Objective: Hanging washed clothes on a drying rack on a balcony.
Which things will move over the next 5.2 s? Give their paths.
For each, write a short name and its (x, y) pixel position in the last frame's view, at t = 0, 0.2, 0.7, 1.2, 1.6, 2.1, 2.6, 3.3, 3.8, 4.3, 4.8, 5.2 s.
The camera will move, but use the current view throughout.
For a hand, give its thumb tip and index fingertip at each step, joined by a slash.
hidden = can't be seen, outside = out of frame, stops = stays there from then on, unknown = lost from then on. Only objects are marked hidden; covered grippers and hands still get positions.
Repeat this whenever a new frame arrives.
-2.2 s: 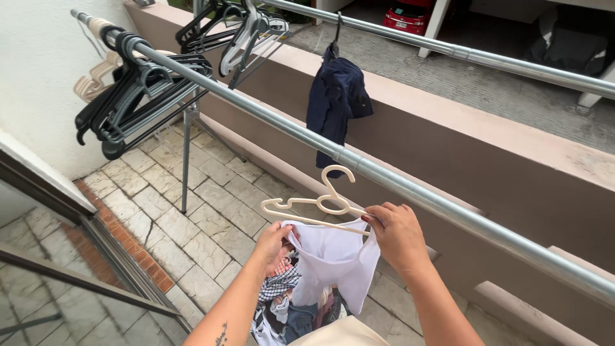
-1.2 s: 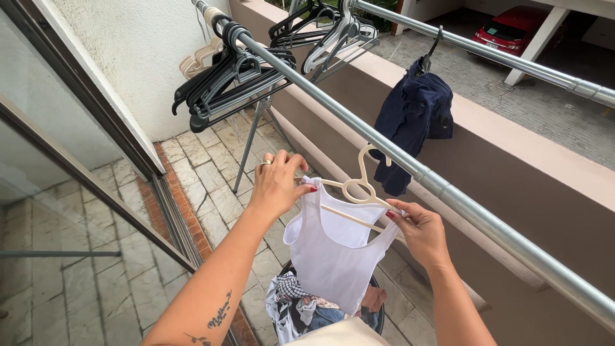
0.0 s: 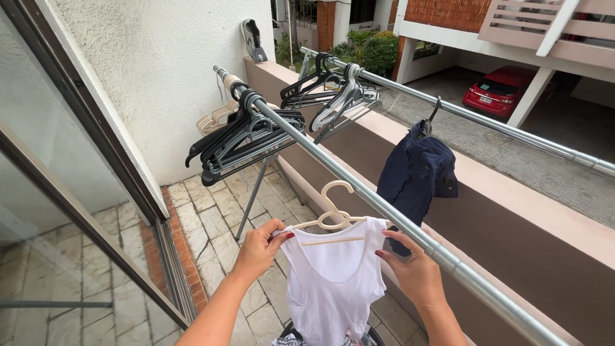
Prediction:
cream plastic hanger: (333, 219) (284, 183) (263, 129) (275, 142) (278, 126) stops
white tank top: (332, 284) (299, 258) (249, 184) (277, 184) (282, 187) stops
blue and white checked cloth: (293, 341) (293, 341) (293, 341) (293, 341) (293, 341) (307, 324) (316, 301) (345, 296) (387, 269) outside hidden hidden
left hand: (289, 233)/(285, 234) (253, 207)/(251, 209) (239, 149)/(235, 147) (248, 179)/(233, 169) (295, 303)/(277, 298) outside outside (328, 310)/(326, 305) (324, 308)/(333, 301) outside outside unknown
right hand: (378, 251)/(385, 234) (362, 253)/(369, 230) (338, 271)/(340, 251) (352, 290)/(351, 274) (340, 322)/(339, 316) outside (343, 334)/(338, 330) (355, 300)/(347, 293) (394, 309)/(375, 293) outside outside unknown

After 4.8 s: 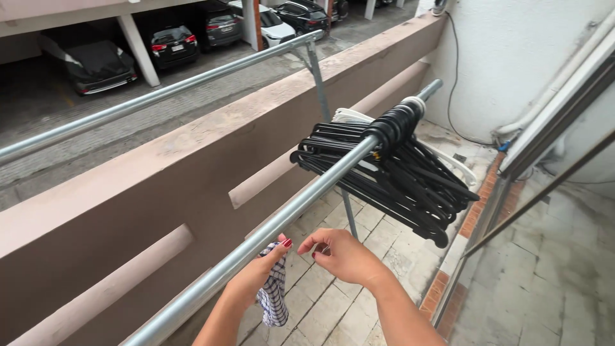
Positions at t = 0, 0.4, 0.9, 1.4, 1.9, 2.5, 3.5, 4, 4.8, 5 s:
blue and white checked cloth: (274, 288) (366, 265) (376, 246) (378, 247) (371, 253) (272, 314) outside outside outside hidden
white clip hanger: (413, 139) (427, 143) (411, 139) (426, 130) (547, 157) (376, 273) outside hidden hidden hidden
left hand: (285, 246)/(283, 245) (371, 218)/(371, 223) (386, 199)/(370, 207) (383, 200)/(379, 208) (387, 208)/(384, 202) (280, 264)/(281, 270) outside unknown
right hand: (317, 254)/(304, 252) (458, 160)/(457, 147) (438, 164)/(433, 159) (471, 157)/(465, 149) (597, 205)/(598, 202) (438, 265)/(427, 262) outside outside outside outside

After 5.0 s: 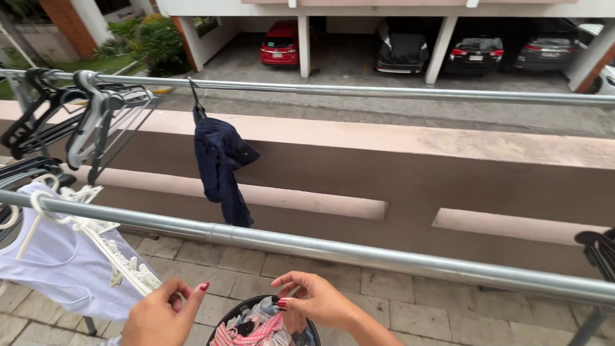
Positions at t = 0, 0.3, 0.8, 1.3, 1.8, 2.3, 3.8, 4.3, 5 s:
blue and white checked cloth: (111, 341) (328, 331) outside outside outside outside outside outside outside
left hand: (203, 289)/(188, 299) (331, 289)/(331, 285) outside outside outside outside outside outside outside
right hand: (280, 306)/(274, 290) (321, 319)/(314, 294) outside outside outside outside outside outside outside

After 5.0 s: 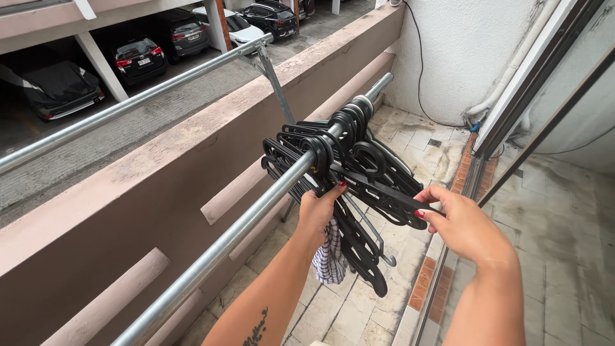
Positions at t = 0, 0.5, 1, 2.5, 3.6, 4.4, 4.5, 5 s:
blue and white checked cloth: (329, 255) (326, 261) (328, 260) (329, 266) (320, 266) (324, 263) (309, 273) outside
black clip hanger: (365, 183) (365, 183) (354, 194) (353, 205) (374, 197) (342, 325) (322, 319) (257, 290)
left hand: (343, 186)/(346, 189) (347, 189)/(349, 188) (344, 185)/(347, 190) (351, 195)/(347, 192) (339, 192)/(337, 192) (342, 199)/(335, 200) (332, 211)/(324, 209) outside
right hand: (415, 212)/(413, 207) (412, 213)/(408, 201) (378, 230)/(379, 205) (373, 169)/(365, 162) (382, 220)/(371, 204) (357, 336)/(350, 333) (328, 324)/(324, 324) (251, 296)/(249, 277)

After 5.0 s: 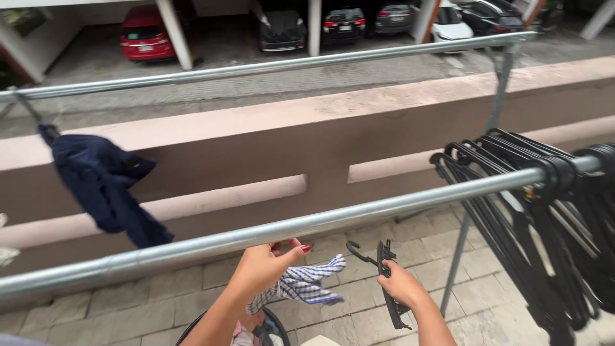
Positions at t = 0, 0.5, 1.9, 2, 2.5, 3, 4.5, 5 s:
blue and white checked cloth: (300, 284) hidden outside outside outside outside outside (97, 339)
black clip hanger: (388, 279) (196, 316) outside outside outside outside (34, 282) (19, 297)
left hand: (306, 254)/(296, 255) outside/(149, 336) outside outside outside outside (26, 319)/outside outside
right hand: (378, 279)/(382, 262) (202, 325)/(184, 298) outside outside outside outside (60, 305)/(53, 308) (129, 323)/(124, 308)

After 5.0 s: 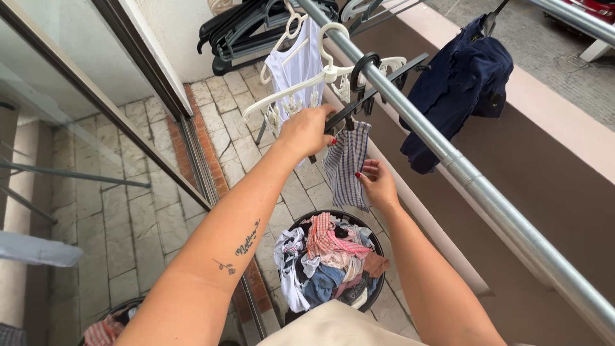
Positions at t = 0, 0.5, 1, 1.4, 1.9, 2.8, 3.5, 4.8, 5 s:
blue and white checked cloth: (349, 165) (329, 141) stops
black clip hanger: (359, 102) (352, 99) (352, 99) (352, 99) (352, 99) (363, 81) (369, 85) (359, 69) (359, 69)
pink checked cloth: (329, 238) (329, 238) (312, 219) (308, 207) (305, 181) (344, 170) (346, 161) (365, 153) (359, 167)
left hand: (331, 141)/(334, 111) (325, 167)/(323, 147) (284, 236)/(282, 225) (283, 234)/(281, 222) (318, 221)/(312, 203) (337, 125)/(330, 106) (339, 111)/(330, 100) (351, 158)/(354, 130) (340, 162)/(344, 159)
right hand: (355, 176)/(361, 166) (341, 259)/(343, 253) (323, 249)/(324, 245) (321, 239)/(325, 236) (331, 201)/(334, 197) (344, 147)/(339, 150) (346, 124)/(342, 123) (354, 155)/(347, 128) (371, 155)/(369, 125)

